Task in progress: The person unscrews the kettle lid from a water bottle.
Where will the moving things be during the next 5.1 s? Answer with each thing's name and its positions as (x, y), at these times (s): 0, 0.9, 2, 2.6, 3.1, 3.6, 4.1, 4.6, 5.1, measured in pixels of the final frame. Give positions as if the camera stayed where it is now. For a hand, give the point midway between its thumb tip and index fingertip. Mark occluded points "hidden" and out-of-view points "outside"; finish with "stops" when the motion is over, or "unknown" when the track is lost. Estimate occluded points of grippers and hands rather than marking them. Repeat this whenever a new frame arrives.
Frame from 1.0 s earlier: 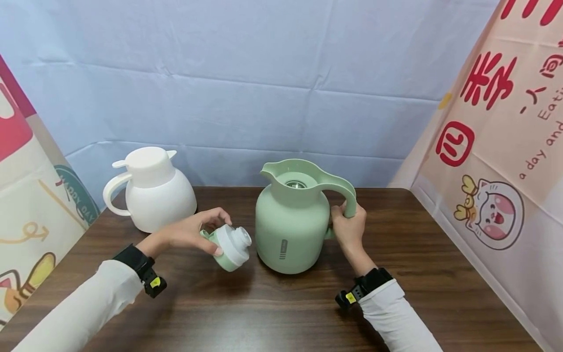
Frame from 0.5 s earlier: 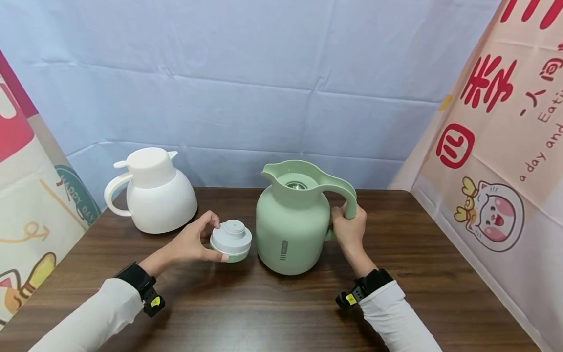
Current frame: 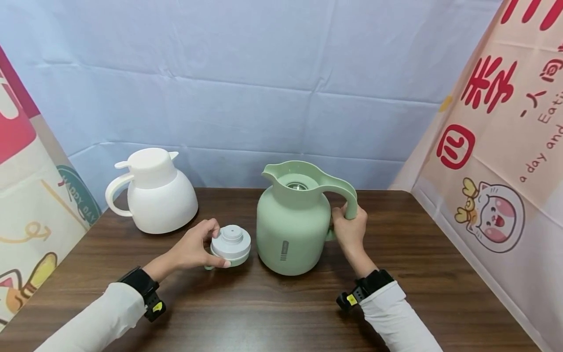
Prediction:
green thermos kettle: (294, 222) (293, 222) (297, 217) (298, 199) (298, 189) (297, 182) stops
green and grey kettle lid: (230, 245) (230, 257) (240, 242) (245, 224) (248, 210) (250, 204) stops
left hand: (227, 251) (233, 259) (242, 242) (249, 227) (252, 214) (254, 206) (254, 204) (254, 202) (249, 201)
right hand: (348, 215) (348, 215) (350, 208) (349, 196) (344, 188) (340, 182) (339, 181) (336, 182) (333, 179)

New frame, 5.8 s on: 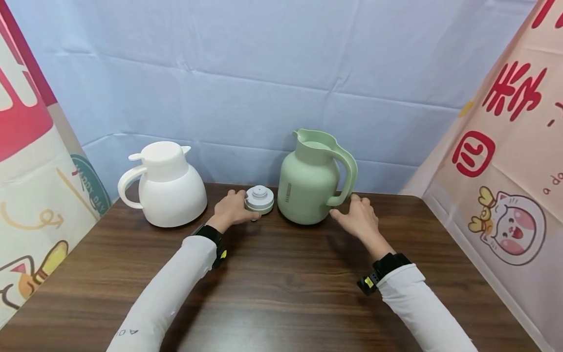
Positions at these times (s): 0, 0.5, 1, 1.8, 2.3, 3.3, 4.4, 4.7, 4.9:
white thermos kettle: (172, 190) (172, 190) (172, 190) (172, 190) (172, 190) (172, 190) (175, 193) (181, 198) (187, 201)
white kettle lid: (161, 153) (161, 153) (161, 153) (161, 153) (161, 153) (161, 153) (164, 156) (172, 160) (179, 163)
left hand: (259, 205) (257, 212) (244, 207) (214, 201) (189, 192) (140, 178) (144, 194) (150, 199) (155, 201)
right hand: (348, 202) (335, 220) (318, 226) (290, 229) (274, 228) (250, 230) (250, 233) (255, 234) (259, 236)

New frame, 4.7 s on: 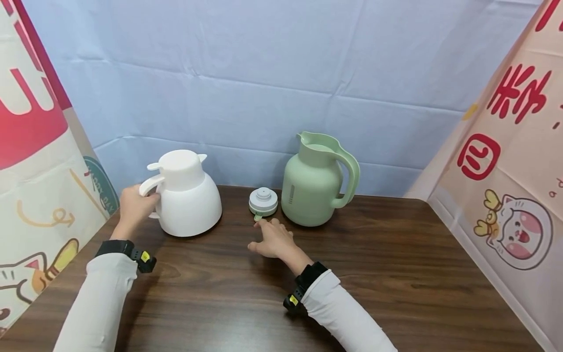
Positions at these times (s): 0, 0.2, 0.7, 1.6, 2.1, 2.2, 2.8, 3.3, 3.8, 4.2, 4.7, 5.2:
white thermos kettle: (187, 198) (193, 202) (206, 209) (230, 224) (244, 231) (247, 233) (265, 241) (279, 247) stops
white kettle lid: (179, 161) (185, 165) (199, 172) (227, 183) (241, 190) (245, 192) (267, 199) (283, 203) stops
left hand: (157, 199) (162, 201) (175, 206) (199, 214) (216, 218) (220, 218) (239, 227) (256, 229) stops
right hand: (258, 235) (262, 237) (270, 245) (288, 252) (298, 258) (301, 259) (316, 270) (323, 273) (324, 260) (326, 240) (322, 220) (305, 204)

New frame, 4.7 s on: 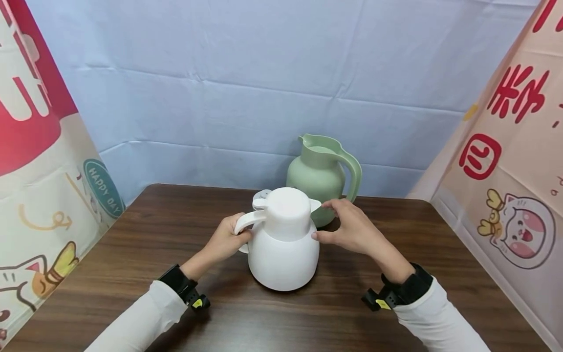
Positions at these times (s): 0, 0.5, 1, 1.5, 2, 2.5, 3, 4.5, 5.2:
right hand: (325, 220) (307, 204) (291, 197) (279, 201) (281, 208) (281, 205) (280, 205) (286, 218) (280, 222)

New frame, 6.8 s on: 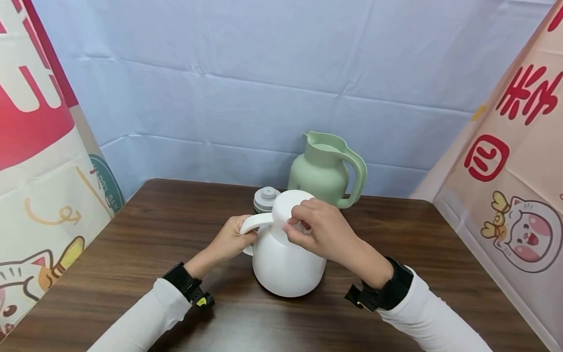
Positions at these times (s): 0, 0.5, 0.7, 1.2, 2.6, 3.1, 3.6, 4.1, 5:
right hand: (301, 229) (315, 229) (320, 229) (325, 224) (324, 193) (307, 186) (295, 187) (283, 195) (292, 208)

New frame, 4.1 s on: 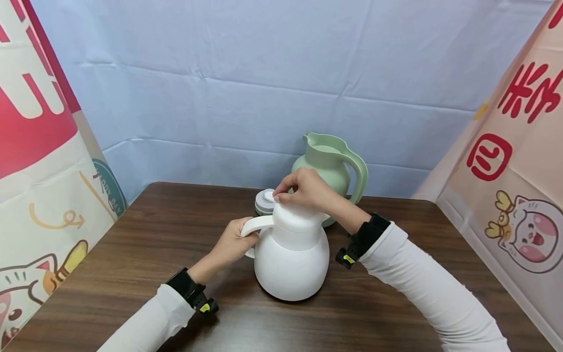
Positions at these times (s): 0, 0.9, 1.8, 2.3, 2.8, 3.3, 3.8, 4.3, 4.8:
white kettle lid: (296, 211) (296, 211) (295, 212) (295, 205) (308, 204) (331, 205) (350, 211) (360, 222) (363, 237)
right hand: (283, 197) (292, 209) (293, 212) (296, 204) (309, 206) (331, 206) (348, 211) (359, 221) (362, 237)

